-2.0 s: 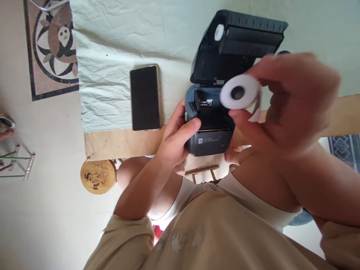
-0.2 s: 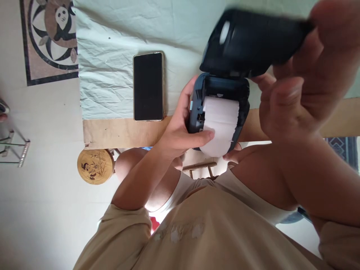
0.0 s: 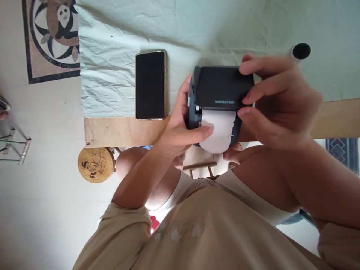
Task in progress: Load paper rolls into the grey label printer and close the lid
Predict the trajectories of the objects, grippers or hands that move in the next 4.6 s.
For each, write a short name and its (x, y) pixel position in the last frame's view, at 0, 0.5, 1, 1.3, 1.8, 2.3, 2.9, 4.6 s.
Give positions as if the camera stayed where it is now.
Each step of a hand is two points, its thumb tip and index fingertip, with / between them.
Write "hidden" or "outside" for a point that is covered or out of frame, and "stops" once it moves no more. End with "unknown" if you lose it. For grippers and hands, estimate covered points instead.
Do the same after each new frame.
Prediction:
grey label printer: (217, 105) (216, 105) (224, 106) (231, 103) (228, 100) stops
left hand: (217, 129)/(200, 77) (203, 112)/(196, 72) (213, 130)/(203, 72) (171, 82)/(137, 47) (173, 90)/(130, 38) (126, 83)/(123, 88) (147, 101)/(135, 83) unknown
right hand: (241, 114)/(243, 105) (232, 112)/(233, 64) (237, 110)/(237, 64) (243, 104)/(243, 62) (236, 100)/(240, 61) (235, 99)/(243, 60) (232, 104)/(239, 62) (233, 102)/(239, 62)

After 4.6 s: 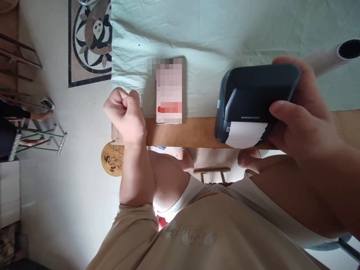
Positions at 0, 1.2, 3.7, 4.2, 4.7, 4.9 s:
grey label printer: (254, 103) (254, 103) (245, 103) (245, 105) stops
thick white paper roll: hidden hidden (250, 104) (251, 107) (346, 81) (325, 93)

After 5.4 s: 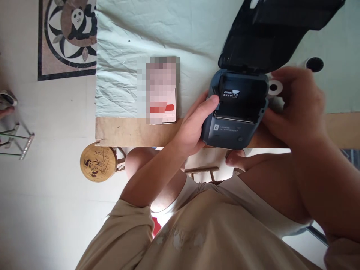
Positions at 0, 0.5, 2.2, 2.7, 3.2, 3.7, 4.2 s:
thin paper roll with wide black core: (308, 68) (302, 70) hidden (240, 110) hidden hidden hidden
left hand: (213, 93)/(228, 94) (211, 86)/(230, 91) (226, 99)/(227, 96) (234, 122)/(226, 89) (232, 122)/(226, 95) (237, 116)/(233, 100) (221, 101)/(233, 94)
right hand: (257, 107)/(269, 78) (280, 92)/(299, 58) unknown

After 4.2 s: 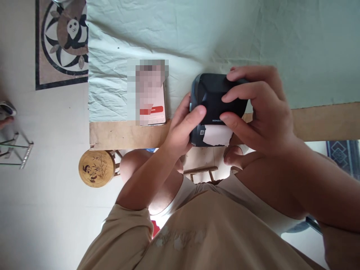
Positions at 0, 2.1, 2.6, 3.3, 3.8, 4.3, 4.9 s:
thick white paper roll: (253, 88) (253, 88) (253, 88) (251, 79) (317, 50) (256, 84) (216, 106)
left hand: (199, 101)/(212, 94) (202, 98)/(213, 99) (198, 94)/(212, 95) (186, 90)/(204, 99) (188, 88)/(208, 97) (198, 96)/(208, 96) (198, 94)/(208, 95)

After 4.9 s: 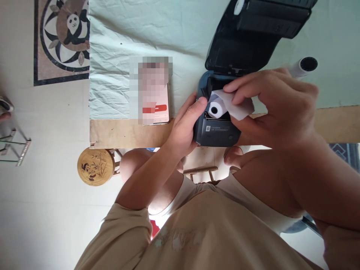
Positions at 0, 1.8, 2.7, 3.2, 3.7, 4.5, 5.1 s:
thick white paper roll: (224, 105) (244, 100) (223, 106) (221, 105) (226, 107) hidden hidden
left hand: (206, 92)/(216, 94) (207, 94)/(216, 96) (207, 95)/(213, 88) (219, 109)/(211, 91) (226, 119)/(212, 89) unknown
right hand: (239, 104)/(238, 104) (251, 114)/(240, 89) (228, 123)/(230, 121) (226, 120)/(228, 108) (285, 79)/(322, 16) (235, 119)/(239, 70) (230, 116)/(237, 71)

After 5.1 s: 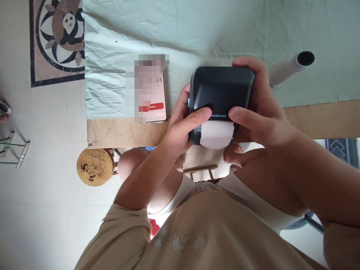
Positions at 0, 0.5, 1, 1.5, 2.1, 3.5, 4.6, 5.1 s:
thick white paper roll: hidden hidden hidden hidden (227, 101) (306, 62) (256, 77) (256, 77)
thin paper roll with wide black core: (292, 67) (292, 67) (292, 67) (292, 67) (292, 67) (292, 67) (292, 67) (333, 43)
left hand: (210, 101)/(207, 86) (211, 107)/(208, 88) (205, 97)/(210, 92) (179, 85)/(211, 86) (204, 83)/(217, 92) (183, 88)/(204, 89) (190, 90)/(209, 96) (188, 86)/(209, 95)
right hand: (226, 112)/(233, 66) (229, 114)/(235, 66) (226, 114)/(231, 66) (228, 125)/(234, 62) unknown

